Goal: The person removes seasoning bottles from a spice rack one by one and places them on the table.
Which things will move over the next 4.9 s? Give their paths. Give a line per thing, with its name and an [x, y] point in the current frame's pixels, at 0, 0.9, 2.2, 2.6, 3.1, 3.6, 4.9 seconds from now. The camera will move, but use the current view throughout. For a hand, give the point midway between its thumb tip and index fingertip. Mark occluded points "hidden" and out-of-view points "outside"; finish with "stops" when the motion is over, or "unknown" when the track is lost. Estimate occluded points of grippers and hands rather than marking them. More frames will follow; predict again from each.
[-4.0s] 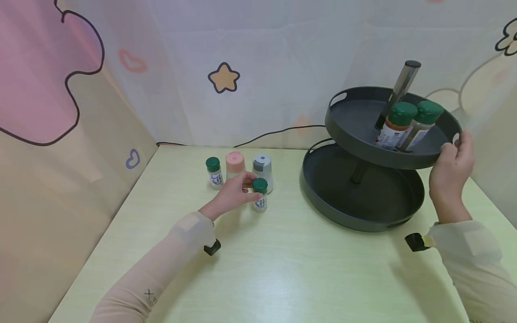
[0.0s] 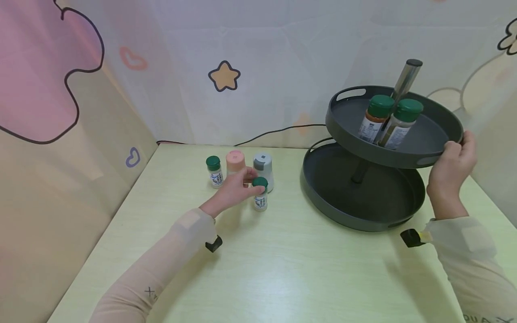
left hand: [263, 180] [287, 160] [329, 136] [342, 129] [354, 124] [360, 121] [368, 128]

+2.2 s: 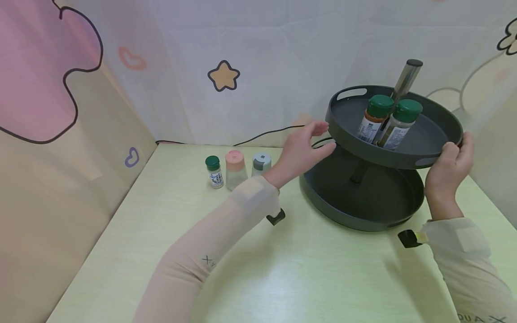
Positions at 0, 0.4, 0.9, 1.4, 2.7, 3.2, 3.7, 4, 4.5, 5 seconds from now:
green-capped bottle of orange-red seasoning: [375, 119] [375, 119] [375, 119] [375, 119] [374, 118] [374, 118] [375, 113] [376, 109] [374, 104] [364, 104]
left hand: [328, 136] [341, 129] [353, 124] [360, 121] [367, 128] [368, 128] [369, 122] [370, 117] [370, 113] [360, 110]

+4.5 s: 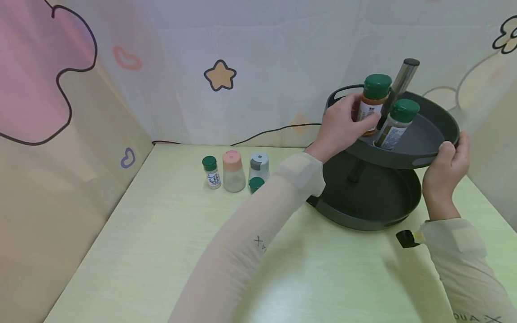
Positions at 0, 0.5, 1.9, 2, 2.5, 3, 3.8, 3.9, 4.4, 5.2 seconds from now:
green-capped bottle of orange-red seasoning: [372, 105] [361, 104] [332, 120] [329, 123] [314, 134] [297, 142] [269, 152] [265, 153] [248, 159] [235, 168]
left hand: [367, 112] [357, 110] [332, 125] [330, 128] [315, 137] [300, 145] [273, 155] [270, 155] [254, 159] [241, 168]

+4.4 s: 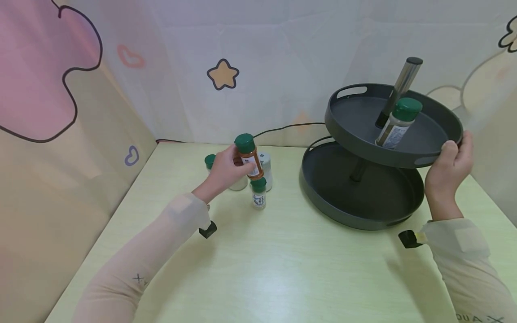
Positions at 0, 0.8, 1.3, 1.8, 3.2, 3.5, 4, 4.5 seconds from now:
green-capped bottle of orange-red seasoning: [250, 158] [236, 167] [232, 177] [231, 183] stops
left hand: [255, 158] [242, 166] [239, 174] [238, 181] [237, 185] [235, 183] [231, 176] [232, 169]

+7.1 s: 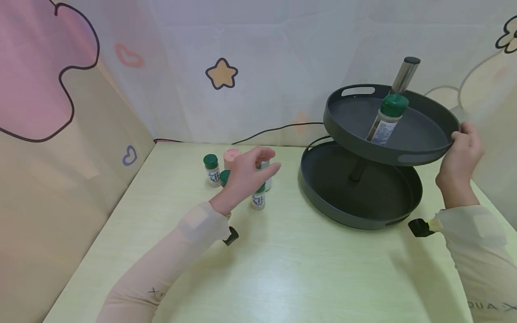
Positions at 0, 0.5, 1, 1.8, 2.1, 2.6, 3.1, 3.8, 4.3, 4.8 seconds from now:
left hand: [277, 159] [293, 153] [311, 146] [337, 135] [345, 130] [354, 123] unknown

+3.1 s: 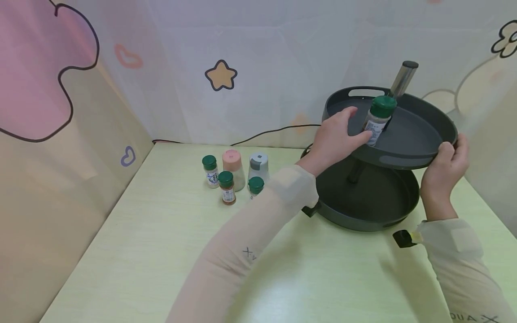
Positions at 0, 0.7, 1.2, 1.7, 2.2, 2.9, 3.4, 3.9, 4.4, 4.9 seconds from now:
green-capped bottle of brown seasoning: [378, 120] [377, 120] [377, 120] [377, 120] [377, 118] [374, 106] [369, 100] [357, 101] [350, 102] [340, 110]

